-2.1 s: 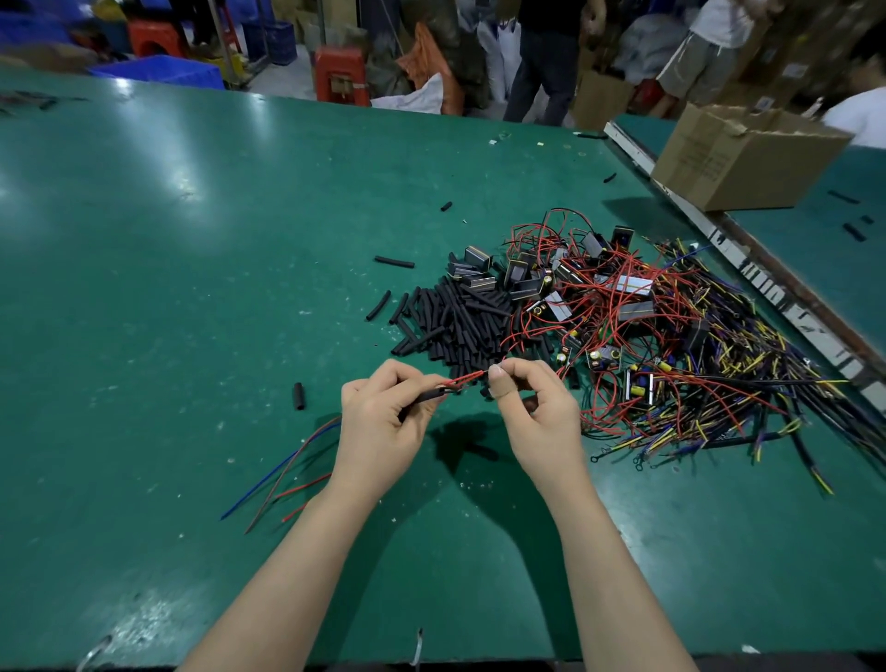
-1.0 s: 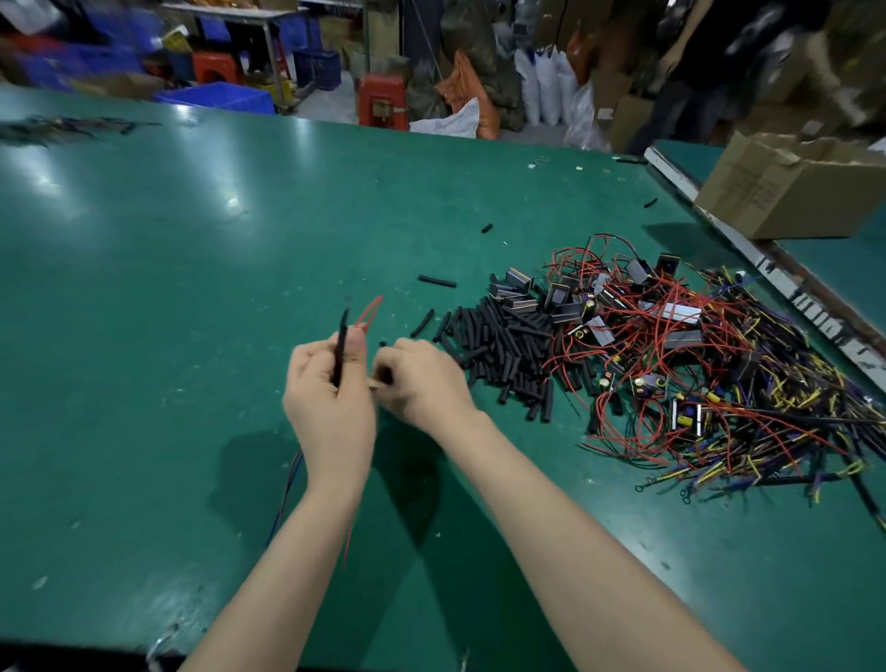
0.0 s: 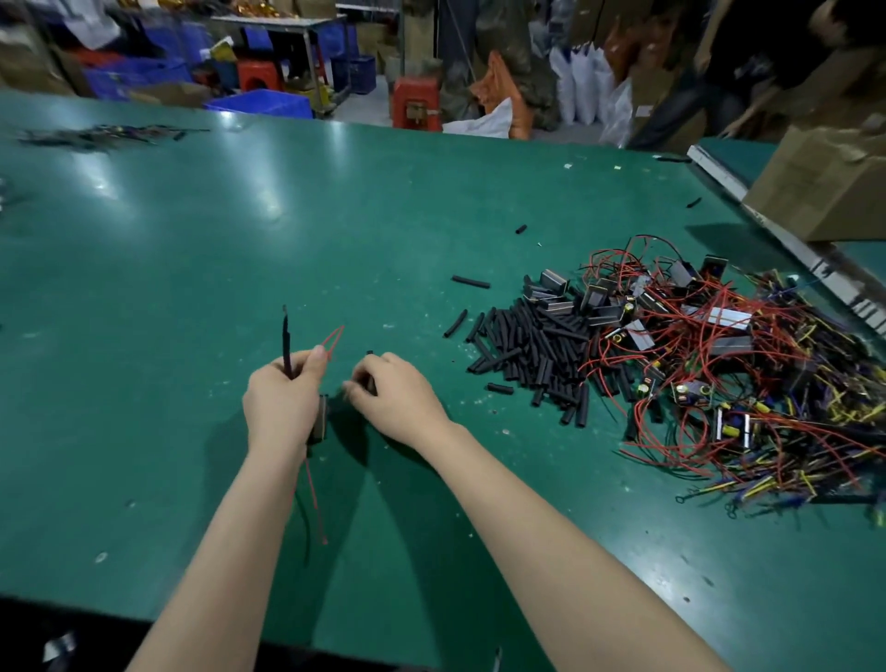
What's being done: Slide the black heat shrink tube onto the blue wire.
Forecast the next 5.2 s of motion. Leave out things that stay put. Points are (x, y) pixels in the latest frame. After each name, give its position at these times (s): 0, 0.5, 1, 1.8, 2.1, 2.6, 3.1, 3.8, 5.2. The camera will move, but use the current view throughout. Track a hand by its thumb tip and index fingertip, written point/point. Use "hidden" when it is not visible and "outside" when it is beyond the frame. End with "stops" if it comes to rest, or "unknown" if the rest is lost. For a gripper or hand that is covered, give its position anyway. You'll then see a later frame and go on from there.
small metal driver modules with red and blue wires: (318, 417) (316, 395) (409, 425) (489, 442) (491, 447) (498, 450) (501, 448) (501, 461) (511, 463)
black heat shrink tube: (370, 360) (357, 352) (441, 351) (597, 350) (588, 356) (574, 360) (530, 383) (553, 392) (558, 402)
left hand: (318, 343)/(328, 356) (311, 334)/(324, 348) (419, 357)/(430, 372) (514, 370)/(537, 388) (520, 375)/(540, 385) (525, 380)/(546, 389) (504, 365)/(527, 377) (535, 396)/(538, 422) (565, 402)/(557, 423)
right hand: (344, 382)/(355, 381) (328, 393)/(348, 376) (468, 400)/(475, 390) (582, 352)/(608, 339) (578, 355)/(605, 339) (561, 361)/(585, 343) (539, 375)/(549, 362) (572, 368)/(566, 361) (588, 358)/(573, 364)

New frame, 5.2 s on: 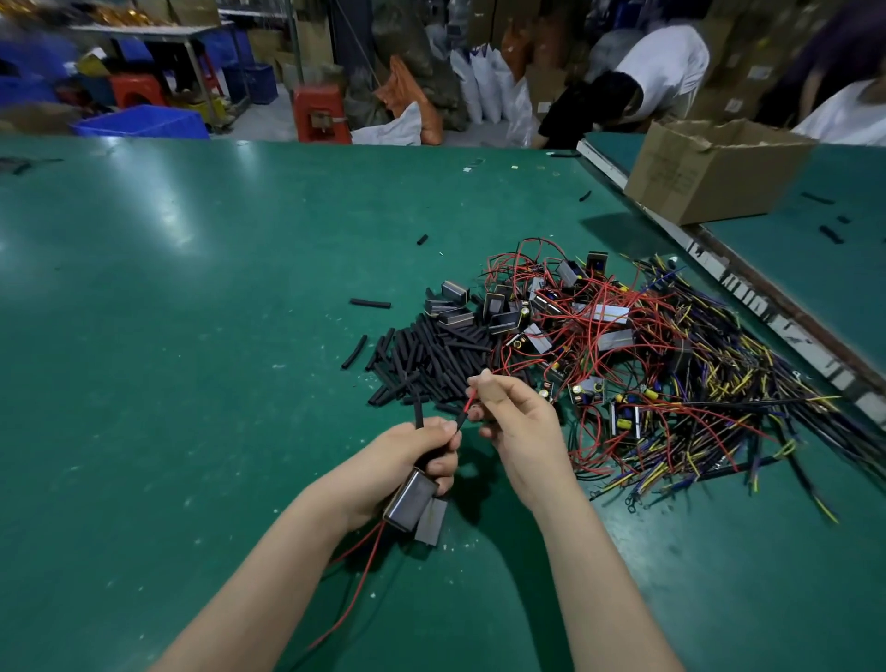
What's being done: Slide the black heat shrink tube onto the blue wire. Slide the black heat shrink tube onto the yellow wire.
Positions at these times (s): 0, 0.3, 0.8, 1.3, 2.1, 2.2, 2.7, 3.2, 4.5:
small metal driver modules with red and blue wires: (413, 502) (430, 494) (450, 482) (448, 482) (448, 481) (450, 481) (460, 476) (453, 453) (413, 480)
black heat shrink tube: (454, 427) (455, 419) (473, 401) (470, 404) (470, 408) (471, 406) (484, 395) (462, 358) (410, 394)
black cable with yellow and blue-purple wires: hidden hidden hidden (771, 411) (747, 406) (745, 405) (687, 371) (521, 396) (464, 419)
left hand: (461, 426)/(455, 449) (461, 416)/(464, 438) (474, 403)/(480, 424) (472, 402)/(478, 426) (475, 405)/(481, 428) (474, 405)/(482, 428) (483, 392)/(499, 413) (472, 362)/(491, 369) (436, 398)/(445, 408)
right hand: (477, 377)/(466, 384) (574, 394)/(586, 372) (737, 455)/(762, 480) (728, 449)/(739, 457) (711, 425)/(771, 434) (717, 422)/(784, 434) (673, 363)/(660, 347) (521, 415)/(519, 404) (453, 405)/(452, 403)

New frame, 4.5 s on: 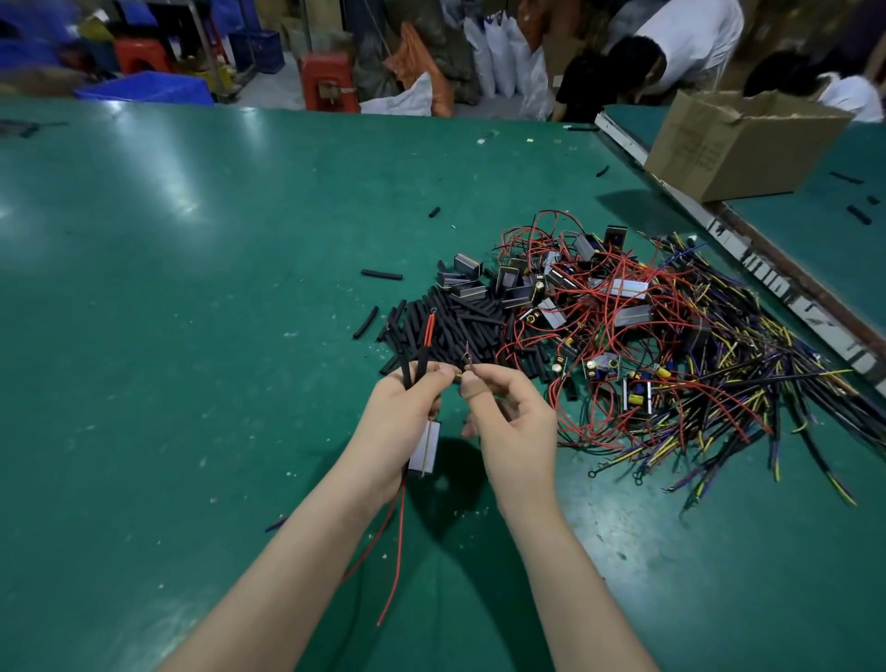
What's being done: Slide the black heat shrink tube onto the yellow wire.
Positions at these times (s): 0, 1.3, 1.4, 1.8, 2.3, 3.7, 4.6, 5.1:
small metal driver modules with red and blue wires: (424, 448) (413, 457) (417, 458) (415, 469) (397, 460) (392, 488) (396, 486) (382, 494)
black heat shrink tube: (422, 363) (415, 375) (419, 376) (426, 381) (416, 377) (426, 399) hidden hidden
black cable with yellow and blue-purple wires: (478, 388) (477, 414) (476, 409) (484, 415) (478, 419) (506, 454) (510, 455) (497, 418)
left hand: (449, 368)/(458, 378) (454, 382)/(438, 400) (456, 383)/(442, 401) (460, 382)/(446, 407) (449, 379)/(445, 406) (467, 388)/(473, 368) (459, 382)/(476, 385) (434, 382)/(445, 396)
right hand: (466, 375)/(466, 372) (461, 391)/(462, 387) (469, 388)/(471, 383) (486, 379)/(491, 387) (453, 403)/(451, 398) (477, 386)/(467, 389) (470, 389)/(471, 375) (463, 390)/(459, 385)

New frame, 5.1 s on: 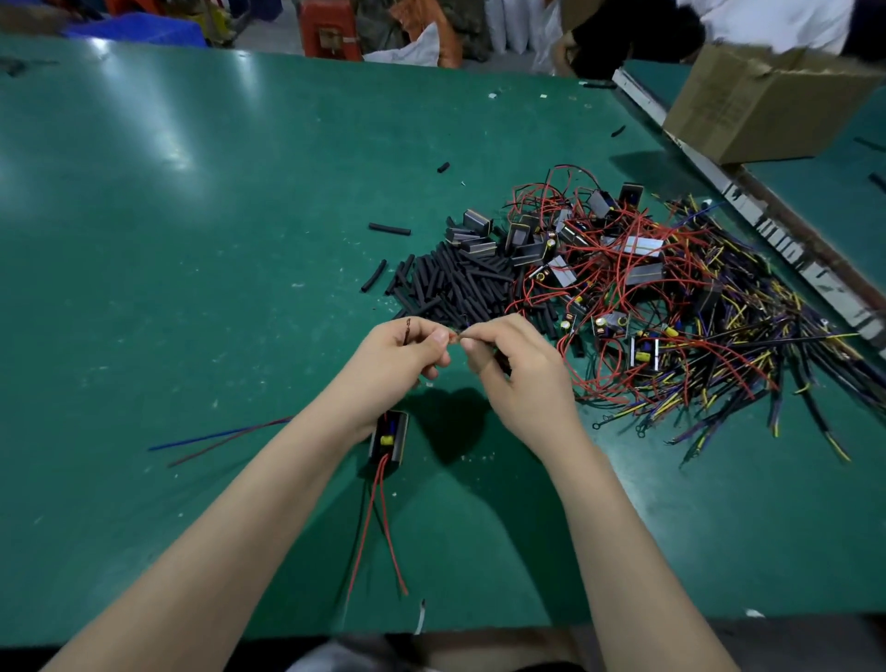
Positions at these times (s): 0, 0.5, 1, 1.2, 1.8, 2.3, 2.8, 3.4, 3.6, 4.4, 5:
small metal driver modules with red and blue wires: (389, 436) (308, 364) (365, 435) (362, 435) (343, 430) (313, 400) (306, 382) (312, 369) (310, 369) (371, 452) (313, 390)
black cable with yellow and blue-purple wires: (504, 366) (498, 376) (492, 386) (480, 369) (487, 365) (485, 362) (482, 370) (488, 364) (489, 359) (511, 372) (506, 361)
left hand: (442, 331)/(453, 344) (421, 349)/(428, 366) (416, 330)/(416, 355) (423, 327)/(427, 350) (436, 341)/(439, 362) (439, 336)/(442, 354) (435, 344)/(434, 353) (442, 354)/(442, 346) (441, 342)/(439, 340) (446, 337)/(450, 350) (449, 329)/(446, 325)
right hand: (470, 339)/(467, 336) (450, 336)/(443, 332) (443, 343)/(439, 340) (446, 341)/(442, 338) (446, 347)/(442, 347) (452, 348)/(448, 346) (449, 353)/(444, 362) (446, 353)/(442, 360) (449, 348)/(445, 351) (469, 336)/(463, 332) (468, 336)/(457, 341)

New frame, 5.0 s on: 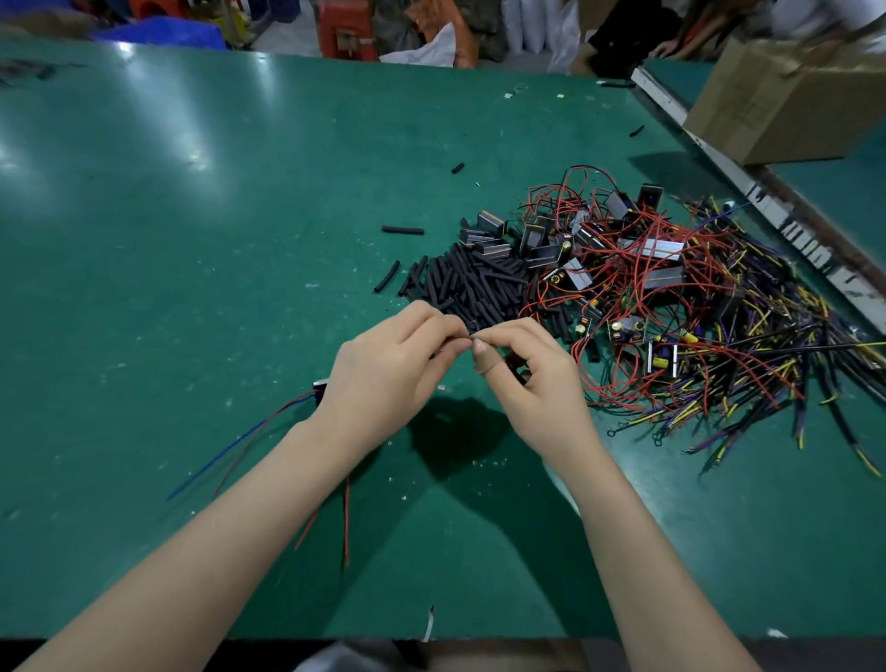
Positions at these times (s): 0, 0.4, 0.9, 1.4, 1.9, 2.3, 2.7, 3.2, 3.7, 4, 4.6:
small metal driver modules with red and blue wires: (324, 395) (374, 448) (384, 440) (400, 435) (350, 407) (391, 451) (386, 456) (395, 426) (353, 412) (353, 414) (402, 454)
black heat shrink tube: hidden hidden (407, 372) hidden hidden hidden hidden (444, 369) (443, 375) (443, 380) (442, 388)
black cable with yellow and blue-purple wires: (519, 369) (513, 374) (524, 367) (526, 354) (533, 385) (532, 390) (531, 390) (541, 391) (539, 390) (537, 387) (530, 389)
left hand: (462, 335)/(459, 331) (461, 329)/(463, 342) (450, 322)/(463, 333) (454, 351)/(461, 349) (457, 340)/(461, 346) (463, 354)/(459, 341) (463, 362)/(470, 360) (382, 295)/(410, 298) (487, 353)/(494, 346) (473, 345)/(479, 348) (468, 345)/(479, 361)
right hand: (480, 343)/(469, 346) (483, 336)/(475, 333) (487, 335)/(475, 320) (486, 330)/(482, 317) (469, 349)/(468, 341) (473, 356)/(473, 349) (472, 362)/(475, 358) (495, 348)/(491, 353) (497, 360)/(494, 352) (489, 356)/(487, 350) (492, 354)/(488, 348)

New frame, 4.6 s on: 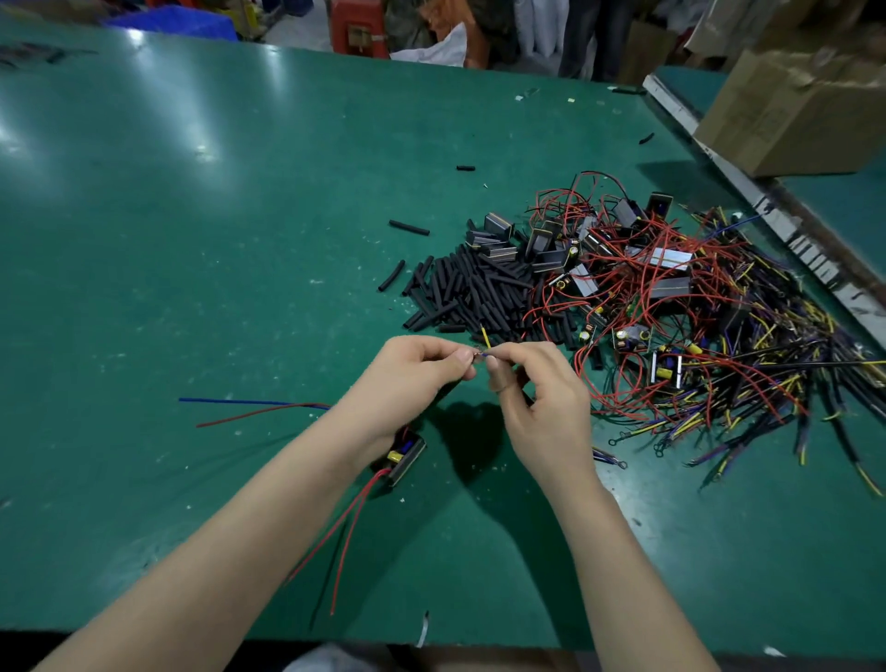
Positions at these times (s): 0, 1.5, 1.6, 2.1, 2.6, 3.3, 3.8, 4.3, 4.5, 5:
small metal driver modules with red and blue wires: (401, 456) (332, 382) (337, 380) (337, 381) (331, 382) (312, 385) (318, 427) (304, 391) stops
black cable with yellow and blue-purple wires: (533, 395) (526, 410) (527, 410) (523, 393) (554, 434) (490, 388) (512, 394) (512, 422) (480, 386) (484, 394)
left hand: (472, 348)/(482, 365) (451, 370)/(452, 369) (452, 367)/(456, 369) (452, 368)/(461, 371) (427, 388)/(434, 404) (429, 385)/(433, 389) (417, 397)/(415, 410) (436, 366)/(442, 376) (434, 359)/(442, 365) (429, 362)/(439, 371)
right hand: (496, 358)/(491, 352) (482, 365)/(477, 362) (484, 363)/(478, 362) (469, 369)/(464, 365) (450, 391)/(461, 418) (444, 387)/(449, 387) (451, 384)/(463, 396) (446, 359)/(449, 364) (442, 357)/(435, 359) (441, 372)/(435, 368)

